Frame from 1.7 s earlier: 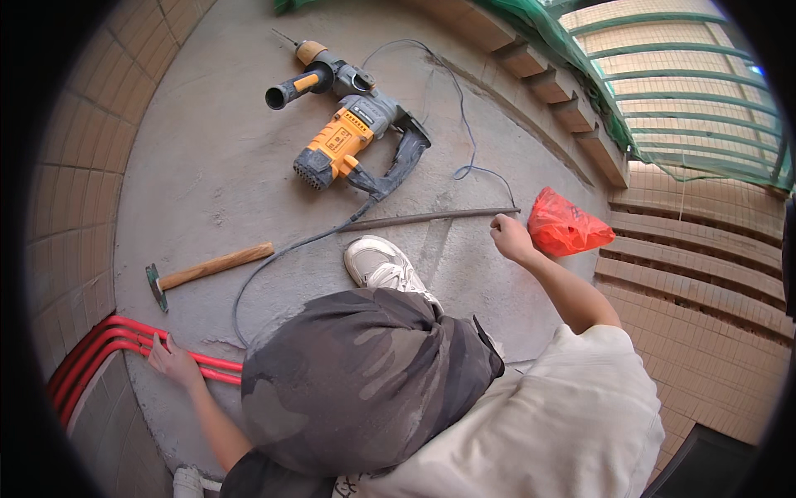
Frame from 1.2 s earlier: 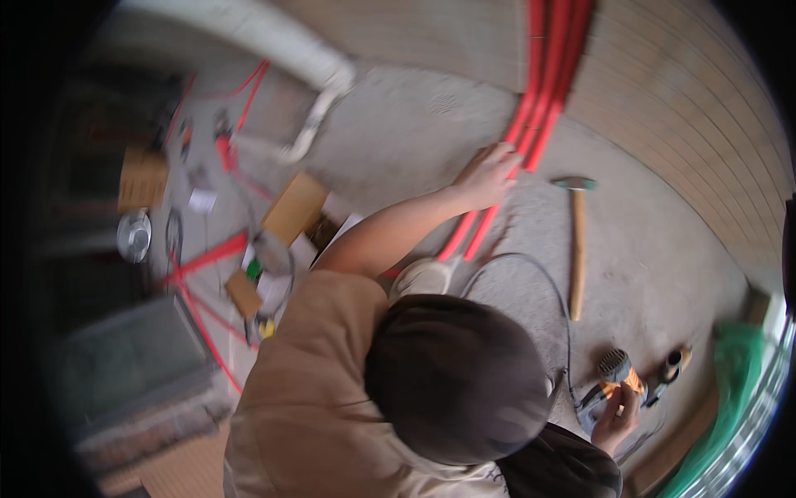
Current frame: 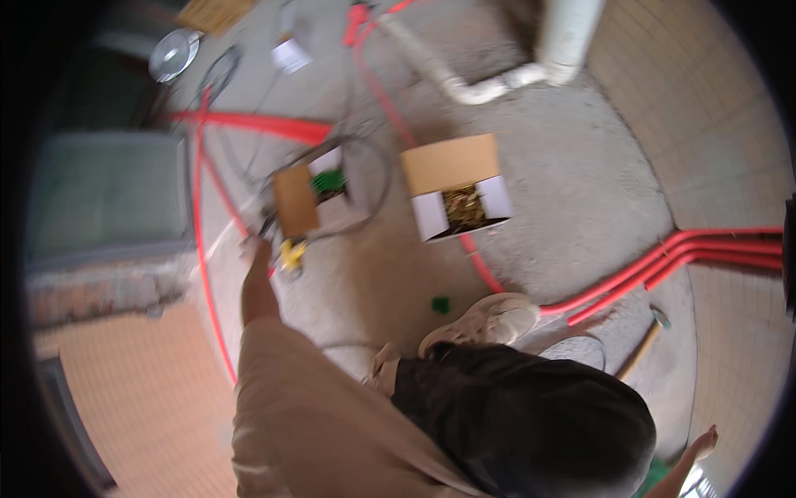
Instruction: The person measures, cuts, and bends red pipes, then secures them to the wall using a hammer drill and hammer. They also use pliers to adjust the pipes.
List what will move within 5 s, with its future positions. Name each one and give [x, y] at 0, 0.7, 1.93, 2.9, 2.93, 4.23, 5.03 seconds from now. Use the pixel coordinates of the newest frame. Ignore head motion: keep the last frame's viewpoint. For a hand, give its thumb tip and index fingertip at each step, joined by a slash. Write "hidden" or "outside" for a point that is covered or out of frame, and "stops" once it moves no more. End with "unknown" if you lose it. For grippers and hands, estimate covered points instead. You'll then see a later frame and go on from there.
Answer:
bent red conduit pipe: [706, 256] [706, 256] [722, 257] [722, 273] [723, 273] [719, 292] [737, 325]
black pipe cutter pliers: [266, 227] [229, 183] [673, 345] [641, 313] [641, 313] [634, 342] [638, 422]
left hand: [278, 236]/[263, 228] [243, 203]/[237, 206] [648, 305]/[663, 297] [642, 292]/[652, 290] [641, 292]/[652, 290] [690, 306]/[679, 311] [688, 313]/[678, 315]
right hand: [721, 435]/[718, 440] [730, 440]/[729, 439] [669, 355]/[669, 354] [650, 343]/[655, 317] [650, 342]/[656, 317] [646, 367]/[652, 370] [644, 432]/[662, 417]

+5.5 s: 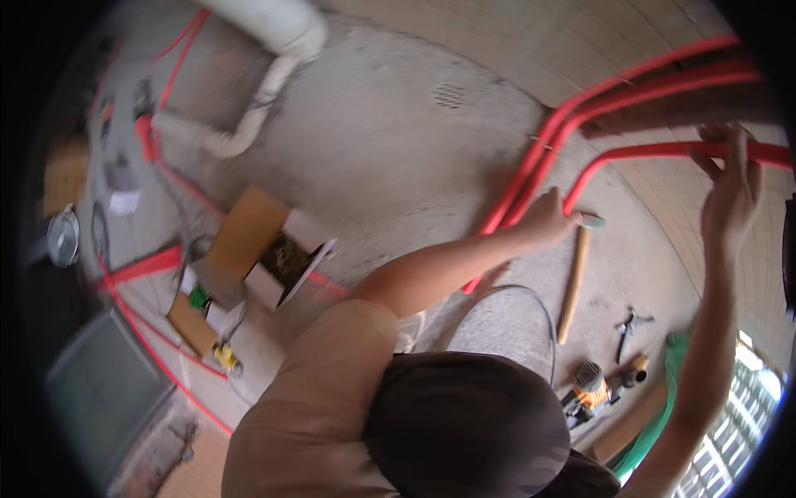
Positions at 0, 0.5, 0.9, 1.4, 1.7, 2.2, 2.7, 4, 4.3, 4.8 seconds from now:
bent red conduit pipe: [647, 151] [618, 131] [628, 191] [441, 198] [477, 212] [512, 345] [275, 476] [345, 380] [446, 379] [546, 360]
left hand: [577, 214]/[561, 208] [283, 262]/[280, 260] [401, 275]/[395, 223] [498, 207]/[458, 239] [524, 186]/[475, 230] [562, 289]/[494, 338] [320, 443]/[327, 441] [237, 331]/[227, 320] [225, 315]/[206, 296] [252, 328]/[250, 326]
right hand: [739, 142]/[718, 124] [711, 113]/[700, 121] [714, 190]/[692, 152] [664, 409]/[679, 383] [559, 447]/[554, 441] [509, 415]/[503, 416] [517, 372]/[519, 359] [306, 450]/[352, 431] [506, 424]/[524, 406] [662, 349]/[655, 350]

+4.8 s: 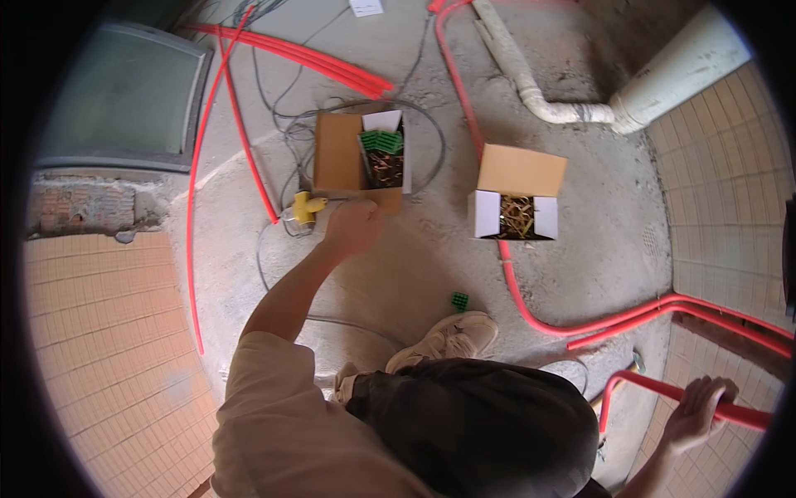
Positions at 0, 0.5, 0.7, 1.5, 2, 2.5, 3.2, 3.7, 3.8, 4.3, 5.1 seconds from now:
bent red conduit pipe: [665, 390] [660, 392] [627, 320] hidden hidden [724, 271] [735, 287] [698, 272] [698, 261] [704, 293] [686, 389]
orange-red pipe coupling: hidden hidden hidden hidden hidden hidden hidden [629, 475] [629, 472] [625, 448] hidden
red plastic bag: hidden hidden hidden [341, 488] [331, 475] [327, 465] outside hidden hidden hidden hidden
left hand: [372, 220]/[369, 216] [448, 227]/[465, 207] [578, 302]/[599, 264] unknown
right hand: [720, 384]/[714, 389] [718, 395]/[712, 397] [733, 344]/[724, 340] [331, 497]/[326, 493] [323, 487]/[323, 484] [323, 470]/[320, 466] outside [621, 466]/[632, 449] [618, 463]/[630, 448] [611, 432]/[613, 440] [627, 421]/[621, 427]

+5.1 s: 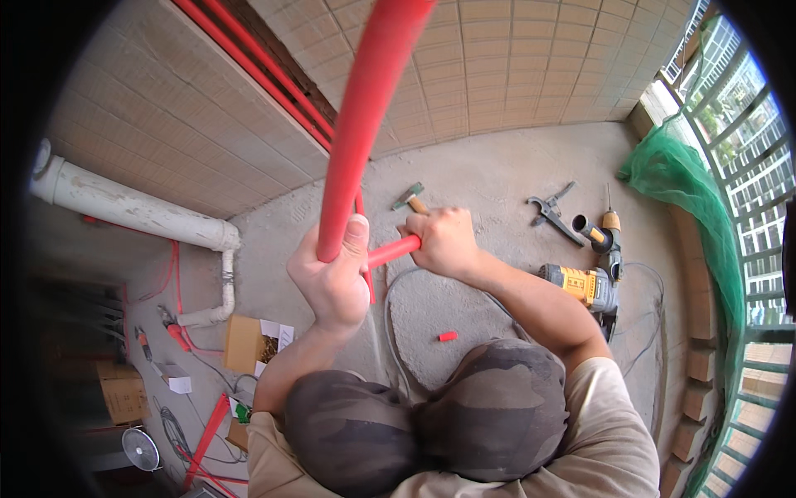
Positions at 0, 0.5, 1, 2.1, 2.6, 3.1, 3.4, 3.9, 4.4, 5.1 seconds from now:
bent red conduit pipe: [347, 168] [496, 204] [380, 124] [366, 146] [362, 131] [343, 149] [349, 144] stops
wooden-handled hammer: [417, 204] [417, 204] [417, 204] [417, 204] [417, 204] [417, 204] [417, 204] [453, 227] [424, 225] [413, 213]
orange-red pipe coupling: hidden hidden [377, 275] hidden hidden [372, 205] stops
left hand: [353, 217]/[354, 244] [410, 229]/[392, 238] [375, 198]/[357, 200] [383, 209]/[367, 185] [392, 204]/[374, 186] [283, 336]/[281, 332] [289, 356]/[281, 352] [288, 287]/[286, 282] [362, 179]/[361, 180] [370, 187]/[369, 179]
right hand: [405, 237]/[419, 239] [432, 283]/[422, 262] [260, 139]/[259, 111] [424, 151]/[437, 150] [325, 82]/[346, 85] [333, 85]/[350, 85] [390, 175]/[405, 165] [464, 245]/[474, 229] [429, 239]/[430, 236] [413, 227]/[417, 229]

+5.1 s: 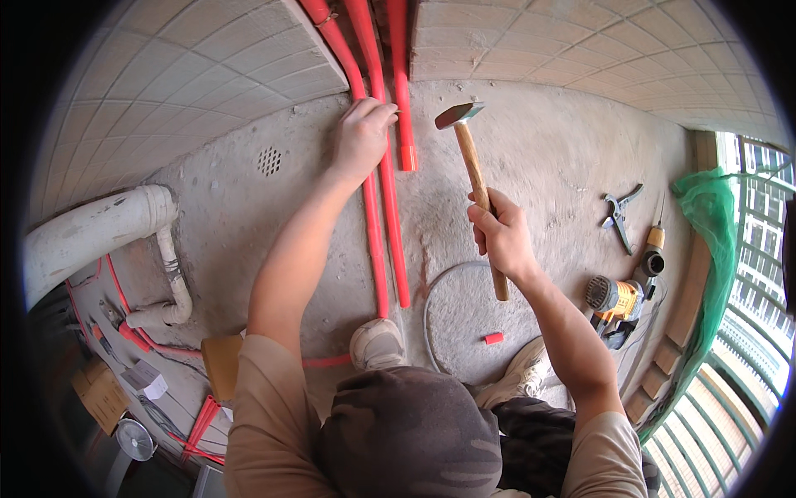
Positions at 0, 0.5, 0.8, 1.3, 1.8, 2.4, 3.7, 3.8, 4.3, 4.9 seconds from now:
bent red conduit pipe: [400, 75] [400, 75] [400, 75] [396, 35] [396, 38] [394, 47] [394, 42] [397, 36] [412, 6] [421, 14]
wooden-handled hammer: [479, 189] [438, 148] [448, 143] [471, 166] [446, 149] [449, 144] [463, 173] [481, 151] [459, 105] [462, 128]
left hand: [391, 117]/[394, 106] [393, 117]/[374, 76] [399, 130]/[386, 93] [417, 170]/[413, 142] [423, 169]/[414, 145] [421, 168]/[412, 145] [421, 165]/[412, 146] stops
right hand: [473, 208]/[471, 204] [446, 187]/[453, 164] [455, 179]/[460, 161] [466, 187]/[470, 186] [452, 182]/[457, 158] [457, 175]/[459, 141] [455, 179]/[455, 192] [470, 172]/[469, 178] [469, 146]/[469, 123] [480, 150]/[485, 137]

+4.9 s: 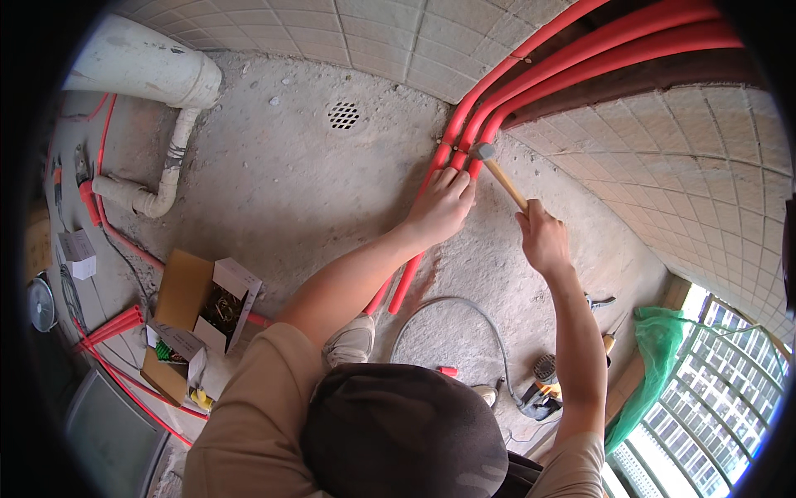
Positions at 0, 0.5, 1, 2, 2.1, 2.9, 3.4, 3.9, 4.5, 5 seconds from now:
bent red conduit pipe: [547, 87] [556, 75] [589, 30] [565, 61] stops
wooden-handled hammer: [510, 188] [535, 199] [520, 245] [529, 260] stops
orange and grey hammer drill: [547, 387] [547, 387] [547, 387] [547, 387] [547, 387] [547, 387] [547, 387] [559, 374] [627, 440] [504, 336]
left hand: [472, 201]/[471, 183] [466, 201]/[468, 183] [567, 76]/[567, 56] unknown
right hand: [522, 215]/[531, 207] [532, 227]/[540, 220] [516, 288]/[531, 268] [530, 367]/[537, 350] [525, 368]/[532, 354] [495, 398]/[498, 397] [518, 423]/[518, 423] [544, 396]/[540, 386] [603, 493]/[623, 457] [444, 390]/[453, 387]

